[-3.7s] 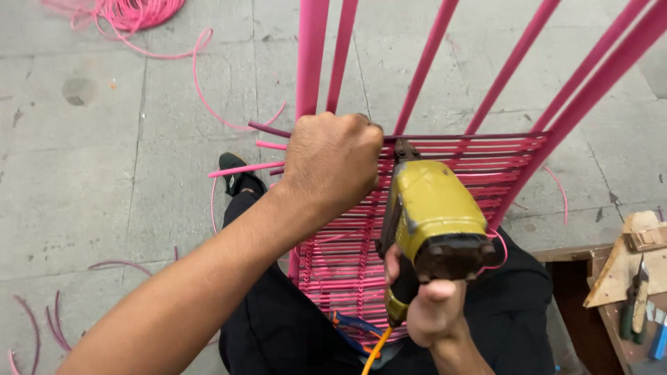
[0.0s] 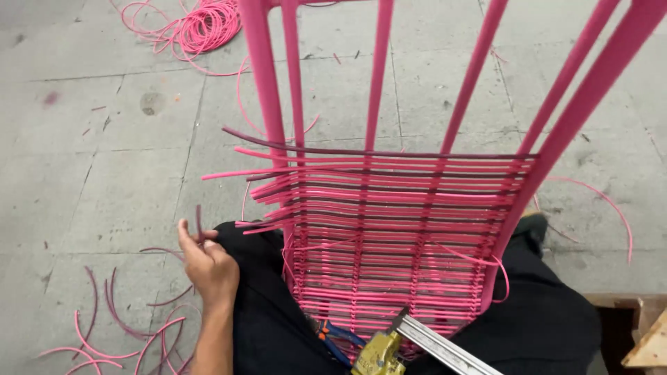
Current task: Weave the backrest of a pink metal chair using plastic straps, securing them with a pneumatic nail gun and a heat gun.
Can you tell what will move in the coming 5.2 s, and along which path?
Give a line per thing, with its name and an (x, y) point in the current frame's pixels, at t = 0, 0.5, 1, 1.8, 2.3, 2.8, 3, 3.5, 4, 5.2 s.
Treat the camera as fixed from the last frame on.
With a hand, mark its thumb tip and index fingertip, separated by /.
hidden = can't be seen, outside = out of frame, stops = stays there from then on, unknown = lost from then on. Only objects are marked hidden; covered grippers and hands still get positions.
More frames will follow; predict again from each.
short dark purple strap piece: (199, 225) (228, 216) (234, 229) (377, 302) (371, 294) (378, 304) (382, 288) (372, 300) (381, 288) (381, 300)
thin pink binding strap: (318, 247) (318, 247) (318, 247) (318, 247) (318, 247) (298, 266) (320, 261) (335, 251) (326, 257) (330, 288)
left hand: (208, 242)/(181, 219) (234, 222)/(227, 215) (239, 220)/(239, 214) (373, 303)/(382, 289) (368, 310)/(372, 288) (317, 275)/(338, 265) (349, 300)/(366, 300) (351, 298)/(363, 309) (345, 302)/(351, 291) (372, 288)/(381, 294)

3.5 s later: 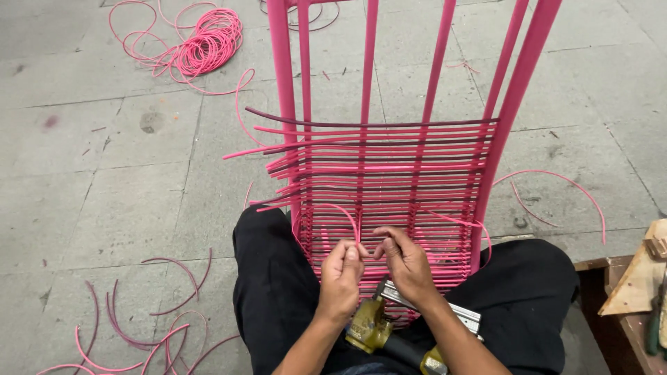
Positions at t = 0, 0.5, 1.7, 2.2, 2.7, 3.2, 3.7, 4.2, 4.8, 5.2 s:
short dark purple strap piece: (375, 250) (381, 244) (382, 250) (390, 240) (396, 240) (395, 242) (391, 241) (385, 233) (370, 228) (387, 246)
thin pink binding strap: (340, 209) (333, 215) (343, 232) (342, 225) (350, 232) (351, 237) (347, 241) (343, 250) (332, 218) (332, 218)
left hand: (357, 247)/(368, 256) (352, 252)/(356, 245) (374, 236)/(382, 243) (391, 235)/(388, 230) (388, 237)/(389, 229) (386, 241)/(392, 234) (378, 228)/(389, 239) (369, 216)/(384, 232) (361, 227)/(371, 218) (395, 250)/(397, 251)
right hand: (385, 240)/(376, 230) (388, 240)/(381, 236) (381, 257)/(384, 270) (398, 249)/(394, 248) (401, 248)/(399, 248) (399, 249)/(397, 245) (394, 256)/(390, 254) (396, 249)/(391, 250) (401, 246)/(396, 244) (407, 245)/(402, 243)

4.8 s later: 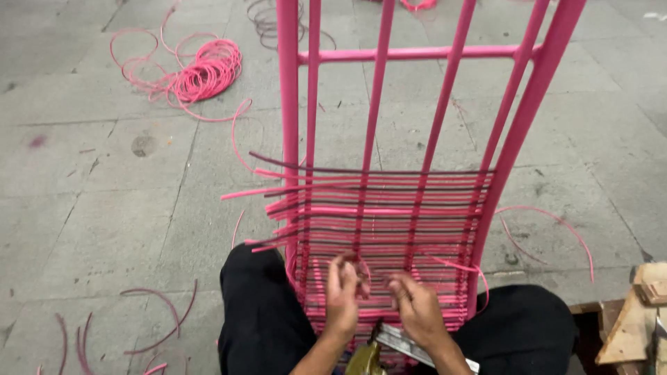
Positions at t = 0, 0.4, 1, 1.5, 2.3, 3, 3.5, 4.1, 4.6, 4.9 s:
short dark purple strap piece: (360, 267) (376, 287) (380, 294) (379, 289) (387, 288) (388, 293) (384, 291) (381, 291) (385, 287) (385, 287)
left hand: (351, 266)/(361, 256) (385, 293)/(386, 293) (377, 295)/(391, 284) (355, 278)/(381, 281) (368, 284)/(373, 311) (377, 291)/(370, 315) (366, 283)/(356, 311) (354, 276)/(360, 306) (365, 280)/(375, 305) (365, 278)/(373, 300)
right hand: (390, 286)/(385, 283) (396, 286)/(391, 283) (388, 292)/(379, 286) (395, 291)/(390, 302) (420, 279)/(400, 290) (410, 280)/(396, 295) (410, 278)/(397, 293) (413, 273)/(403, 290) (413, 274)/(400, 285) (419, 271)/(402, 284)

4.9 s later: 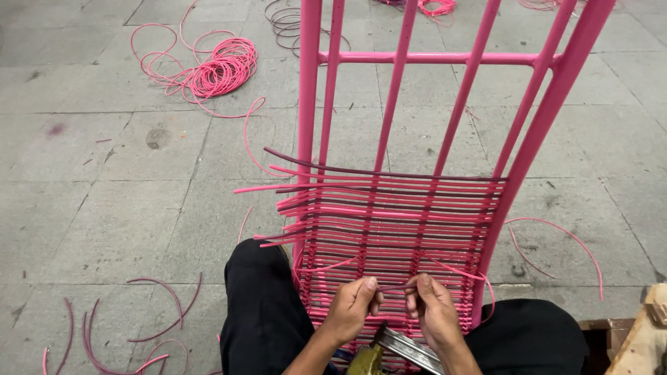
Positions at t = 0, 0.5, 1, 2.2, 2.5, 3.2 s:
left hand: (372, 279)/(379, 301) (367, 274)/(377, 296) (370, 276)/(374, 290) stops
right hand: (426, 276)/(408, 287) (427, 275)/(412, 285) (419, 276)/(406, 282) (402, 282)/(398, 285) (413, 277)/(403, 280) (414, 273)/(404, 275)

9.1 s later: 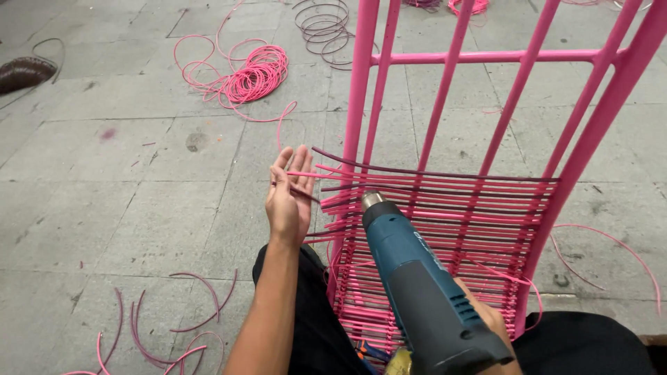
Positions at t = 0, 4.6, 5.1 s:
short dark purple strap piece: (302, 192) (304, 195) (291, 180)
left hand: (273, 166)/(288, 148) (309, 162)/(322, 158) (312, 160)/(317, 163)

